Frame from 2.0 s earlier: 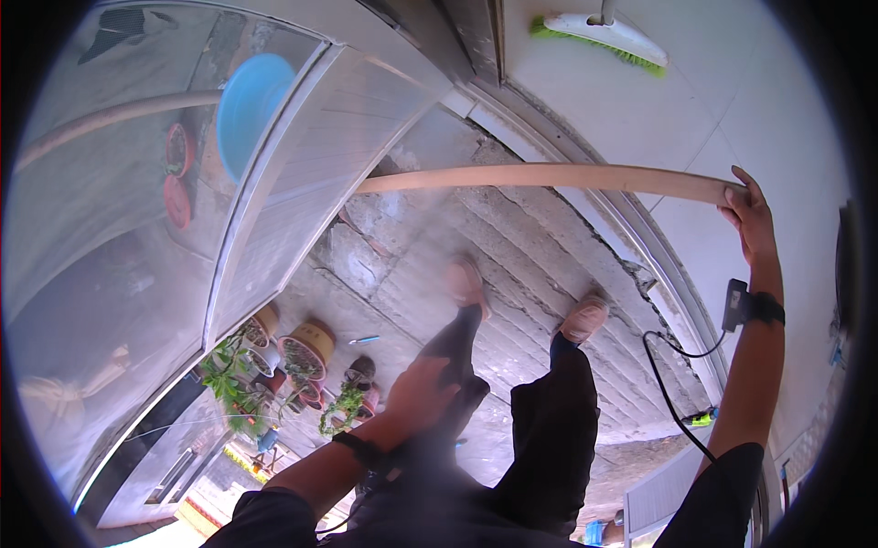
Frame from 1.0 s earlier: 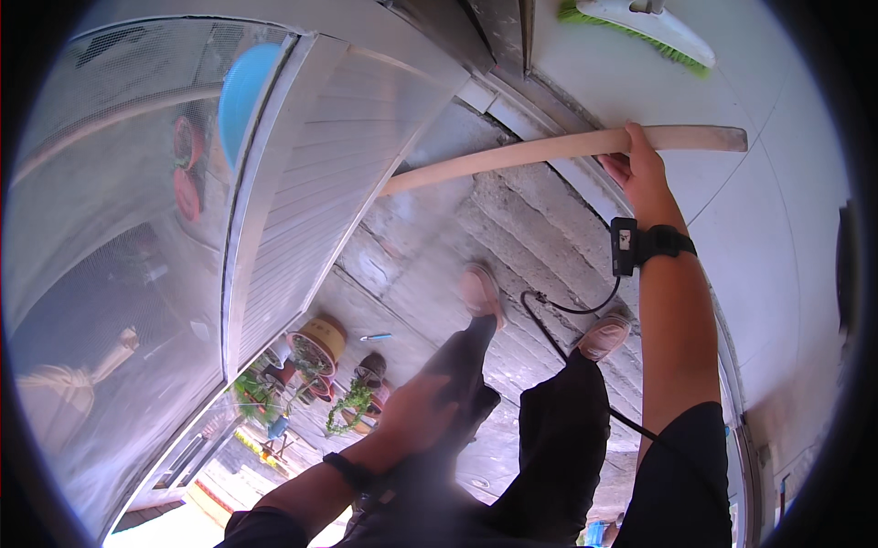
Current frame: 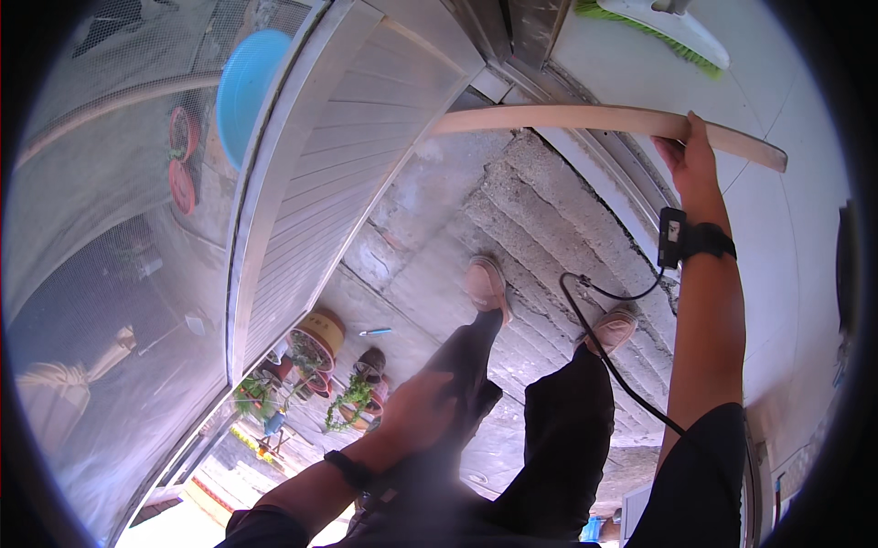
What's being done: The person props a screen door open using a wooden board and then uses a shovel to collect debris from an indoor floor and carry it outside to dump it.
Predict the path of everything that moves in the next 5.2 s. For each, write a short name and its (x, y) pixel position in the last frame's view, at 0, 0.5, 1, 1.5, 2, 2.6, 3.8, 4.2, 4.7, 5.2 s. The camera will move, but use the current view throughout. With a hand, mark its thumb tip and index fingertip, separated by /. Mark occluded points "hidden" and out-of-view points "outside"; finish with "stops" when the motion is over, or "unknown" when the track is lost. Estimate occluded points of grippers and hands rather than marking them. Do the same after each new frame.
long wooden board: (597, 118) (584, 97) (569, 91) (559, 81) (565, 80) (565, 80) (565, 80) (565, 80) hidden hidden
silver-framed screen door: (250, 192) (239, 182) (232, 174) (222, 165) (230, 185) (230, 185) (230, 185) hidden hidden hidden
left hand: (452, 399)/(448, 375) (452, 397)/(448, 375) (451, 398)/(448, 375) (451, 398)/(447, 375) (457, 402)/(452, 380) (486, 433)/(484, 410) unknown
right hand: (691, 109)/(675, 120) (646, 82)/(633, 91) (604, 86)/(593, 89) (569, 85)/(559, 84) (572, 140)/(566, 135) (676, 407)/(673, 397) (812, 419)/(808, 409) unknown

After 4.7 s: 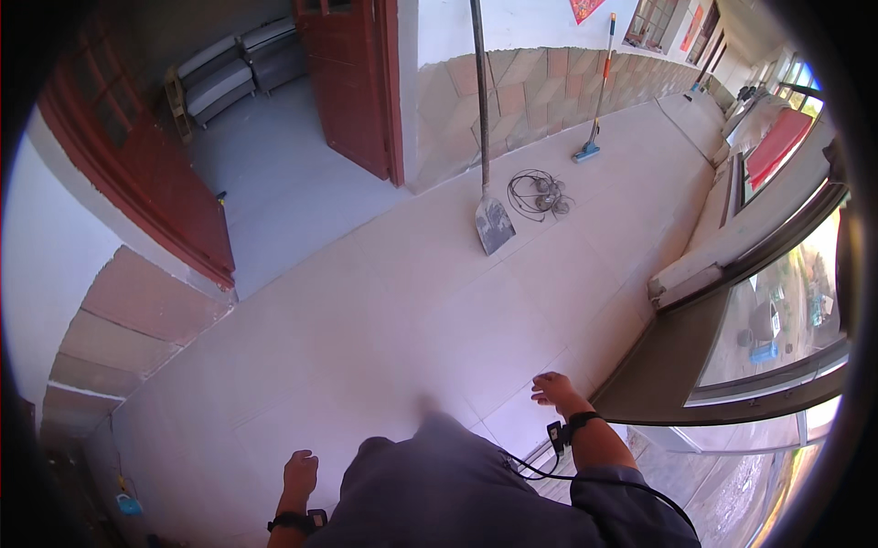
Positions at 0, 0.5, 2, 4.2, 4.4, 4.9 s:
long-handled shovel: (483, 116) (483, 116) (485, 118) (211, 67) (223, 83) (210, 84)
left hand: (312, 455)/(307, 451) (304, 346)/(301, 345) (317, 237)/(312, 250) (219, 90)/(232, 88) (214, 87)/(223, 85) (207, 82)/(209, 84)
right hand: (534, 377)/(532, 378) (502, 290)/(502, 297) (457, 88)/(463, 90) (196, 42)/(199, 41) stops

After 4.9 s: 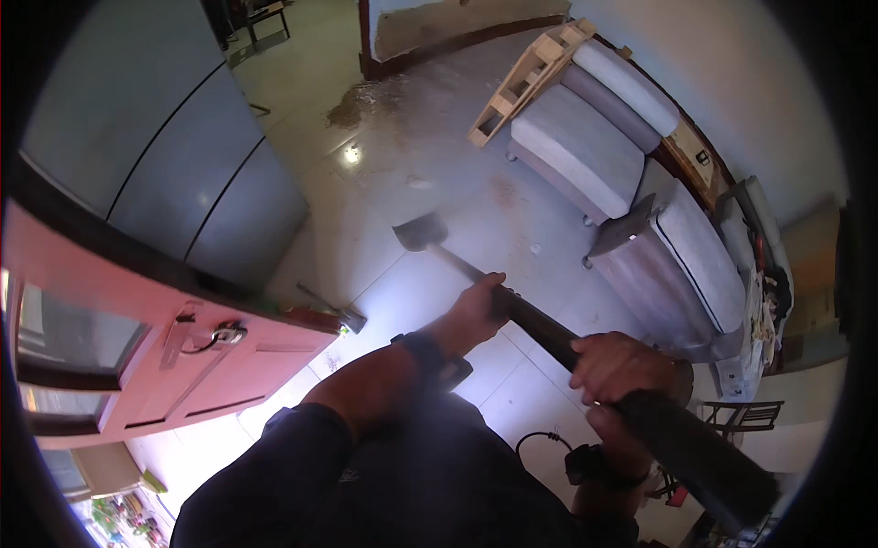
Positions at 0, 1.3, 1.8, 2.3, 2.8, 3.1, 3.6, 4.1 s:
long-handled shovel: (501, 297) (494, 248) (461, 163) (450, 119) (420, 91) (419, 92) (421, 90) (425, 108)
left hand: (506, 283)/(509, 279) (511, 259)/(509, 269) (453, 226)/(462, 231) (343, 302)/(343, 298) (354, 319)/(360, 318) (358, 321)/(363, 320) (362, 322)/(363, 323) (365, 348)/(365, 352)
right hand: (584, 410)/(608, 398) (574, 365)/(574, 345) (522, 232)/(523, 217) (513, 142)/(509, 138) (478, 107)/(476, 109) (466, 107)/(465, 110) (456, 102)/(456, 104) (451, 137)/(445, 136)

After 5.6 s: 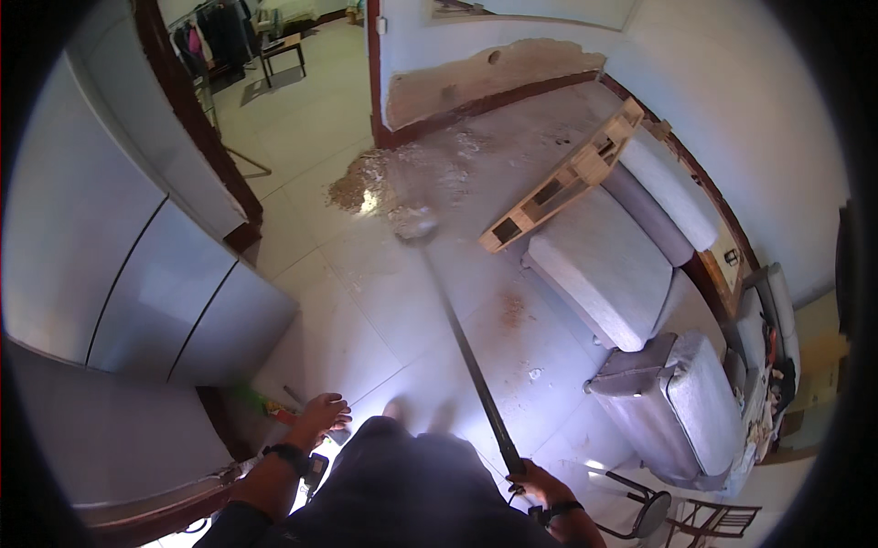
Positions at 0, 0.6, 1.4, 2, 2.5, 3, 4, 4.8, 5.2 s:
long-handled shovel: (460, 342) (451, 343) (431, 349) (431, 364) (444, 439) (447, 461) outside outside outside
clump of plaster debris: (409, 219) (421, 232) (423, 227) (436, 217) (495, 261) (532, 300) hidden hidden hidden
left hand: (344, 400)/(341, 395) (412, 380)/(408, 380) (440, 375)/(445, 374) (444, 390)/(443, 391) (438, 375)/(437, 382) (449, 396)/(446, 405) (455, 496)/(449, 496) outside outside
right hand: (505, 475)/(509, 464) (507, 520)/(510, 520) outside outside outside outside outside outside outside

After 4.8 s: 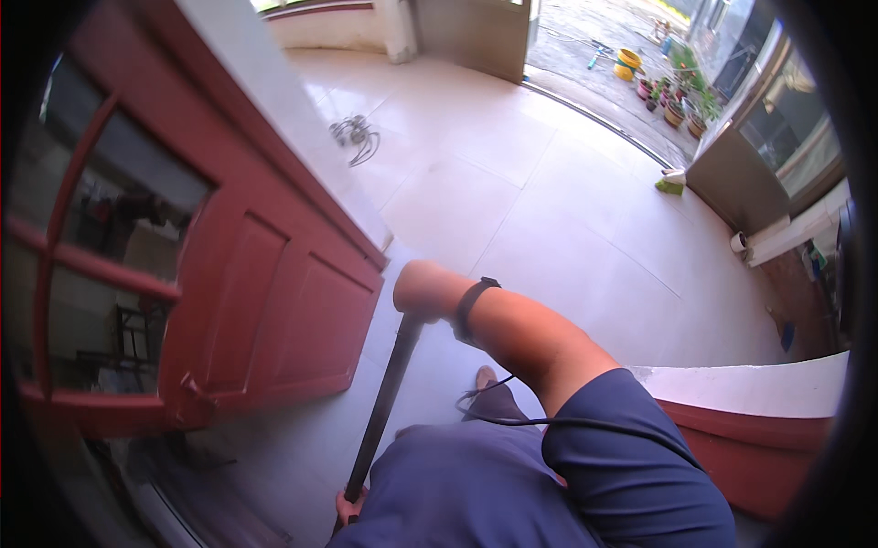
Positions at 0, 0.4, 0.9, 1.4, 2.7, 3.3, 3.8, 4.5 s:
long-handled shovel: (373, 436) (410, 381) (448, 282) (493, 216) (588, 82) (604, 60) (597, 53) (597, 49)
left hand: (339, 486)/(347, 481) (357, 441)/(369, 440) (396, 347)/(404, 349) (423, 289)/(434, 287) (545, 120)/(550, 119) (578, 81)/(580, 85) (569, 81)/(574, 82) (576, 70)/(579, 71)
right hand: (430, 308)/(427, 306) (500, 229)/(497, 230) (537, 146)/(535, 147) (570, 114)/(568, 115) (627, 47)/(625, 48) (632, 42)/(630, 43) (624, 29)/(622, 31) (614, 30)/(613, 32)

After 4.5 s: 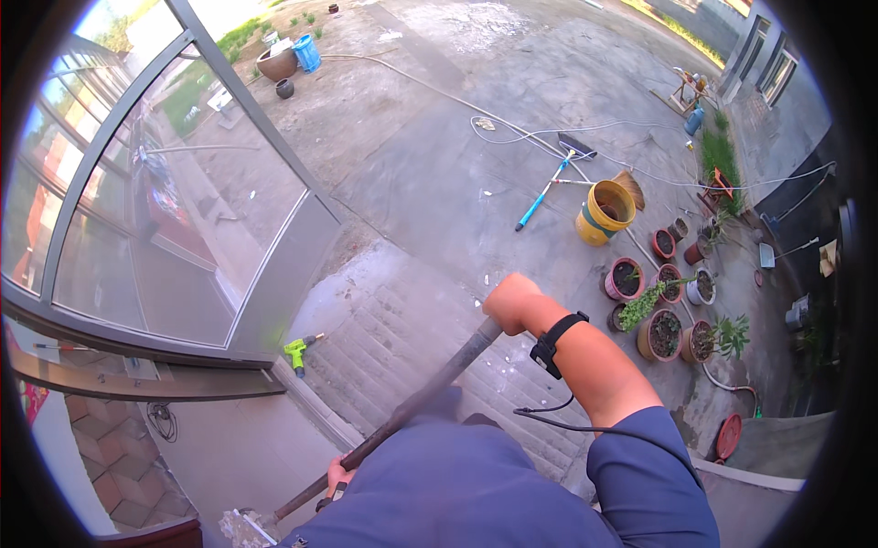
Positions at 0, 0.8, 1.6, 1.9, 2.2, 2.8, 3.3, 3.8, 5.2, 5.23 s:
long-handled shovel: (373, 443) (427, 306) (437, 166) (447, 130) (447, 108) (428, 69) (419, 49) (404, 43) (437, 25) (439, 24)
clump of plaster debris: (244, 529) (315, 393) hidden hidden hidden hidden hidden hidden (387, 4) (389, 3)
left hand: (336, 449)/(344, 450) (388, 350)/(393, 349) unknown
right hand: (516, 315)/(511, 316) (517, 193)/(513, 195) (472, 106)/(470, 108) (471, 84)/(469, 87) (463, 71)/(462, 72) (436, 41)/(435, 44) (426, 29)/(426, 31) (424, 25)/(422, 27) (498, 21)/(499, 21) (500, 21)/(501, 20)

